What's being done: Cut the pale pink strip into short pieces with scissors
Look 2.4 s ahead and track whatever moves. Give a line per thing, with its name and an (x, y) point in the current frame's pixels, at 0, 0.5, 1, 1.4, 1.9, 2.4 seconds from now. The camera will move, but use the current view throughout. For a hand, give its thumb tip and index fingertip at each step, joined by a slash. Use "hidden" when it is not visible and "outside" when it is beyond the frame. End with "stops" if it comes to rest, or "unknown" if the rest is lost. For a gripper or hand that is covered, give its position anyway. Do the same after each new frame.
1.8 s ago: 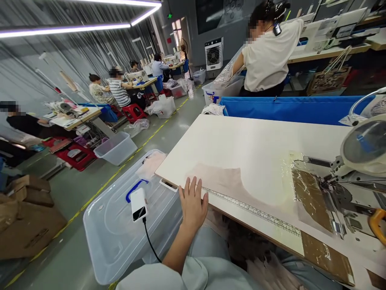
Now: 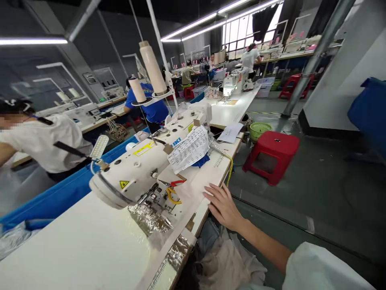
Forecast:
pale pink fabric piece: (166, 242) (175, 232) (161, 253) outside outside outside
right hand: (209, 204)/(201, 194) (210, 188)/(204, 183) (208, 196)/(204, 185) (212, 228)/(208, 228) (223, 276)/(225, 276) (234, 282)/(242, 286)

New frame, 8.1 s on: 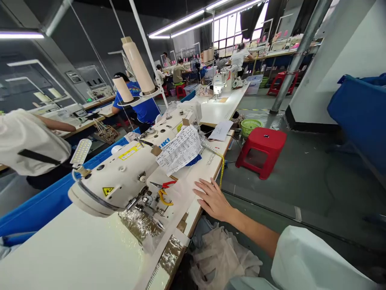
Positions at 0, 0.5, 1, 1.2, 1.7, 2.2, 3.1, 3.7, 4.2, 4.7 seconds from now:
pale pink fabric piece: (162, 243) (166, 235) (146, 272) outside outside outside hidden hidden hidden hidden
bundle of pale pink fabric pieces: (222, 258) (222, 258) (222, 258) (222, 258) (222, 258) (222, 258) (225, 262) (219, 258) (224, 262) (230, 260)
right hand: (199, 199)/(192, 191) (200, 184)/(196, 179) (198, 202)/(194, 191) (206, 211)/(204, 211) outside outside (254, 282)/(250, 273) (241, 289)/(236, 276) (208, 279)/(203, 262) outside/(217, 273)

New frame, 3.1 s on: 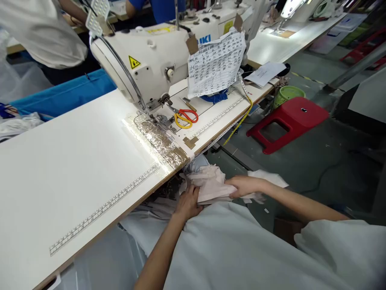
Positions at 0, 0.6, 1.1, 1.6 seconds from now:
left hand: (201, 206)/(201, 190) (195, 202)/(195, 193) (195, 195)/(194, 188) (197, 188)/(197, 181)
right hand: (232, 196)/(231, 192) (219, 197)/(218, 191) (197, 186)/(195, 178) (198, 193)/(204, 186)

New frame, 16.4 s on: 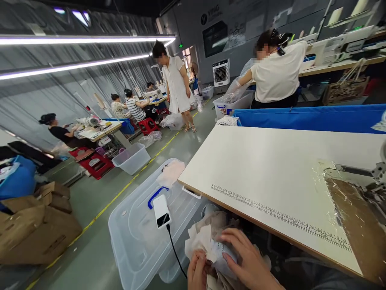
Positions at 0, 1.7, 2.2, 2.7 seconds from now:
bundle of pale pink fabric pieces: (211, 250) (121, 219) (122, 223) (122, 223)
white power bank: (161, 211) (161, 211) (158, 211) (179, 205)
left hand: (204, 251)/(206, 259) (143, 228)/(137, 228) (173, 212)/(157, 207) (186, 212)/(179, 207)

